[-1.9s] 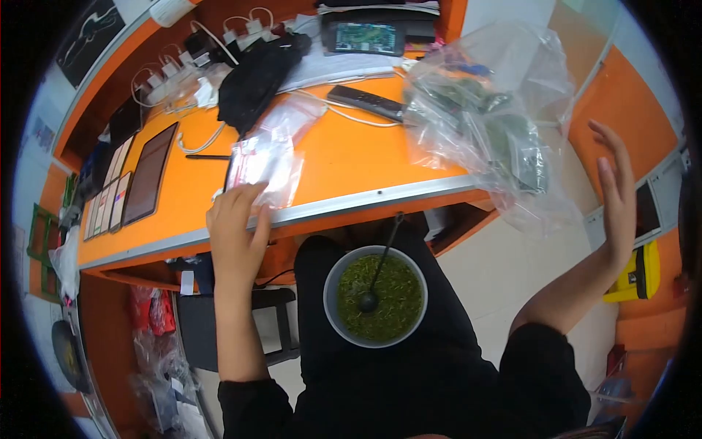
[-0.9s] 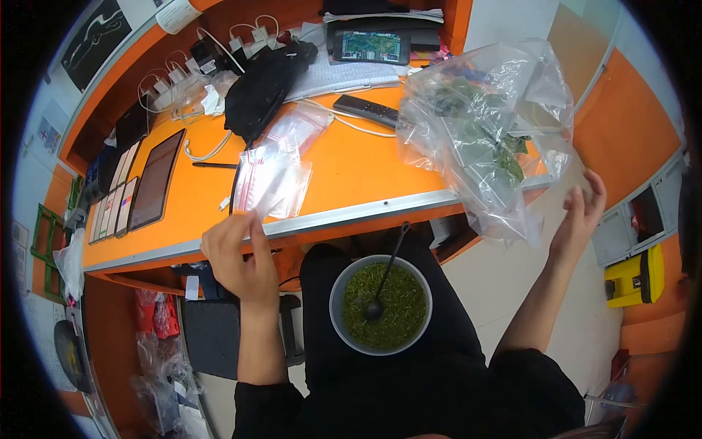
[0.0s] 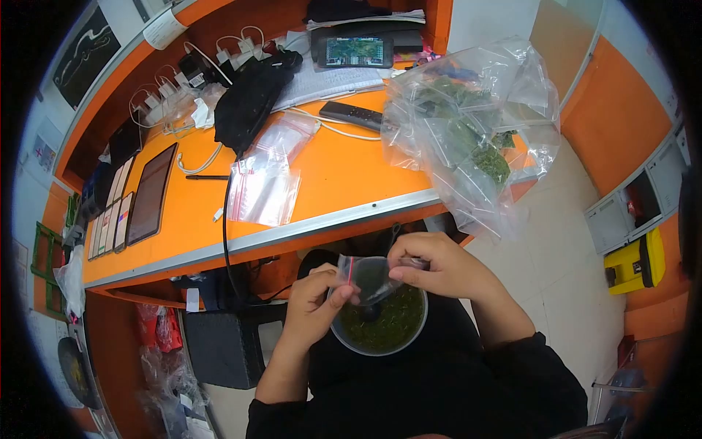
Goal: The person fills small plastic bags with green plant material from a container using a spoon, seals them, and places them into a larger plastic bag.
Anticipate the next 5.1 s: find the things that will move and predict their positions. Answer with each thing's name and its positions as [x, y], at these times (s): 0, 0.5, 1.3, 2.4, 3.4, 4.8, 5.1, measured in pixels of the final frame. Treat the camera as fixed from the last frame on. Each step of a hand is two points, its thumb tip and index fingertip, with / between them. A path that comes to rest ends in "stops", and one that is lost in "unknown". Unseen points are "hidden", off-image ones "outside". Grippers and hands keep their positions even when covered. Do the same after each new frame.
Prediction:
small clear zip bag with red stripe: [369, 278] [363, 269] [380, 279] [370, 299] [360, 287] stops
left hand: [355, 293]/[357, 298] [361, 279]/[366, 277] [360, 283]/[365, 283] [377, 304]/[372, 306] [386, 304]/[365, 270] [376, 302]/[369, 279] [374, 301]/[364, 275]
right hand: [394, 277]/[396, 265] [363, 291]/[369, 267] [398, 293]/[402, 238] [380, 301]/[384, 295] [389, 299]/[375, 299] [510, 363]/[497, 400] [487, 359]/[463, 390]

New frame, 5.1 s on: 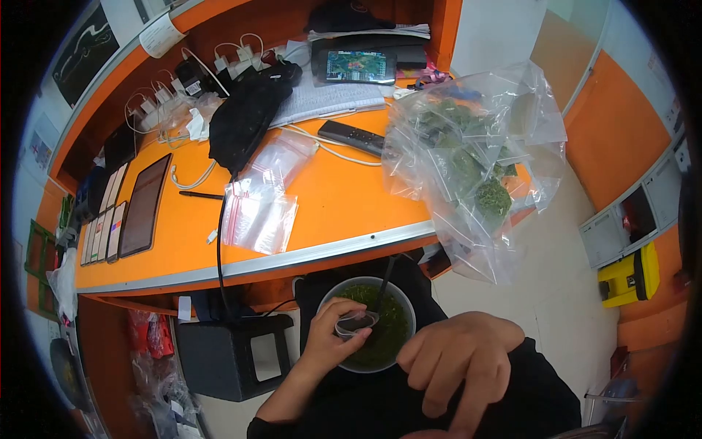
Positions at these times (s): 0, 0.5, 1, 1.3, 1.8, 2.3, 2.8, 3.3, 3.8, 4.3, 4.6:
small clear zip bag with red stripe: [356, 323] [344, 328] [319, 327] [309, 324] [319, 315] [321, 314] [323, 316] [321, 317] [302, 312] stops
long black spoon: [383, 289] [383, 289] [377, 302] [378, 315] [359, 332] [355, 344] [357, 352] [391, 322] [406, 311] [409, 307] [410, 305]
left hand: [370, 331]/[361, 306] [362, 341]/[355, 299] [316, 341]/[317, 293] [299, 330]/[287, 282] [324, 312]/[295, 275] [327, 310]/[302, 275] [330, 312]/[304, 278] [327, 310]/[301, 279] [314, 313]/[285, 274] stops
right hand: [480, 407]/[457, 436] [371, 339]/[365, 333] [393, 274]/[398, 267] [402, 290]/[400, 296] [394, 354]/[386, 351] [396, 352]/[393, 350] [398, 364]/[394, 364] [439, 291]/[433, 286] [456, 274]/[447, 266] [462, 271]/[452, 262] [464, 272]/[454, 264]

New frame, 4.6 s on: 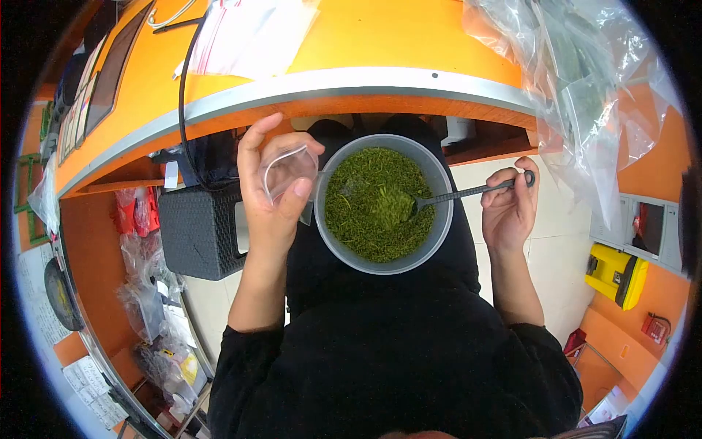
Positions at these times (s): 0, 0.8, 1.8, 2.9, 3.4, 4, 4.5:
small clear zip bag with red stripe: [292, 177] [344, 186] [379, 201] [389, 193] [378, 190] [312, 155] [395, 187]
long black spoon: [454, 195] [474, 203] [475, 212] [512, 200] [495, 181] [472, 225] [446, 161]
left hand: [312, 179]/[273, 114] [354, 216]/[341, 142] [389, 221]/[399, 160] [375, 213]/[390, 167] [374, 208]/[397, 167] [291, 164]/[316, 122] [395, 207]/[397, 159]
right hand: [528, 176]/[520, 161] [556, 188]/[548, 170] [563, 249]/[562, 197] [622, 249]/[622, 216] [616, 205]/[617, 182] [555, 225]/[562, 205] [473, 206]/[483, 191]

